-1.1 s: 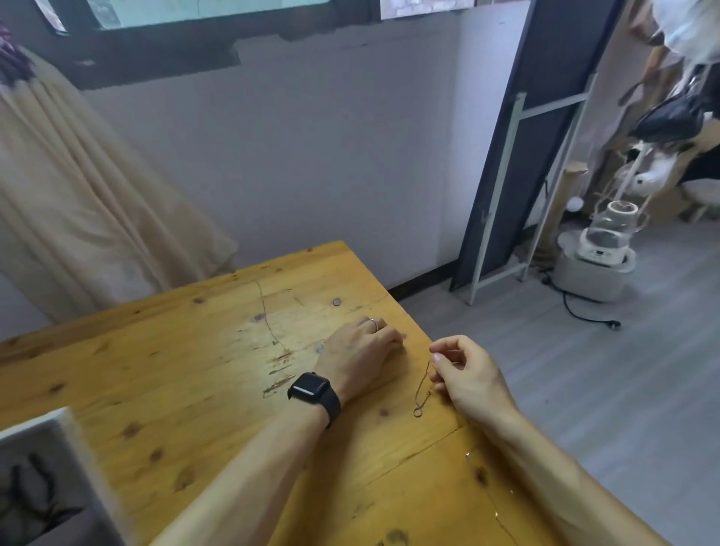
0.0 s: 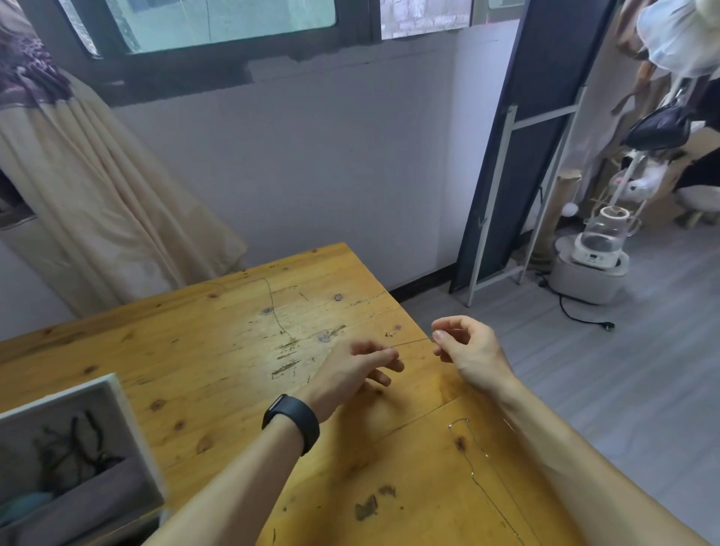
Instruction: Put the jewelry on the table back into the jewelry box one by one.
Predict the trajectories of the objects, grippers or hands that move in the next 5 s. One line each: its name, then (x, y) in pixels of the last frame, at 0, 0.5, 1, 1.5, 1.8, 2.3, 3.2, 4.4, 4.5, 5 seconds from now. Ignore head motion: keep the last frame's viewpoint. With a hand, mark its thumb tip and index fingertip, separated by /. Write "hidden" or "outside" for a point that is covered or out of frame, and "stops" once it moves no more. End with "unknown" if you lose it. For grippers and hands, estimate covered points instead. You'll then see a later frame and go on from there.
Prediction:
short dark chain bracelet: (409, 342) (421, 362) (399, 341) stops
thin necklace with pearl pendant: (486, 491) (486, 491) (486, 491) (486, 491) (486, 491) (495, 485) (393, 430) (370, 388) (370, 387) (353, 416)
left hand: (396, 349)/(398, 357) (400, 360)/(395, 367) (376, 346)/(372, 352) (377, 349)/(370, 349) (444, 411)/(432, 391) (467, 430)/(453, 430) (314, 407)/(319, 416) (301, 406)/(301, 404) (300, 408)/(301, 405) (186, 493)/(199, 466)
right hand: (438, 330)/(433, 325) (440, 340)/(431, 337) (417, 327)/(409, 322) (424, 322)/(413, 320) (489, 411)/(483, 403) outside (491, 459)/(493, 456) (438, 353)/(430, 346) (438, 354)/(430, 346) (340, 443)/(334, 407)

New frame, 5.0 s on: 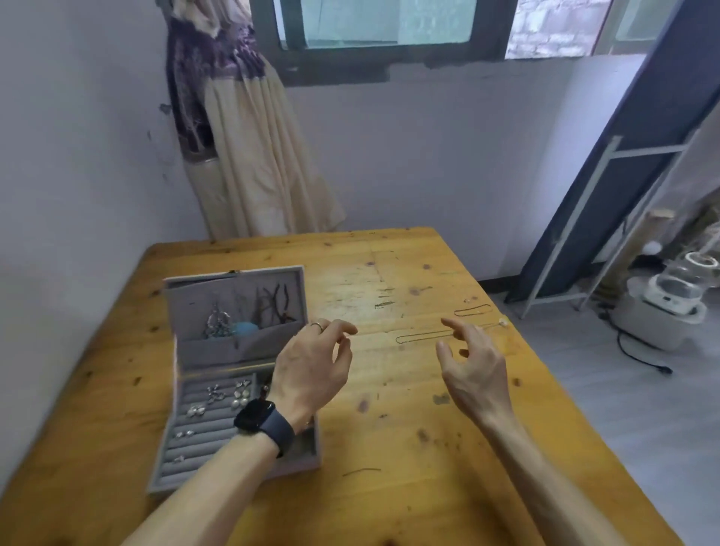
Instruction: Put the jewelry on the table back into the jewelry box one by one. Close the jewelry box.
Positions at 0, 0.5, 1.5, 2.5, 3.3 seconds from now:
gray jewelry box: (236, 371) (236, 371) (251, 405) (257, 407) (258, 407)
left hand: (347, 341)/(354, 329) (173, 343)/(161, 322) (147, 378)/(142, 359) (147, 474)/(142, 449) (144, 482)/(143, 440)
right hand: (441, 343)/(440, 321) (289, 335)/(300, 316) (292, 342)/(290, 339) (299, 456)/(314, 424) (232, 498)/(320, 419)

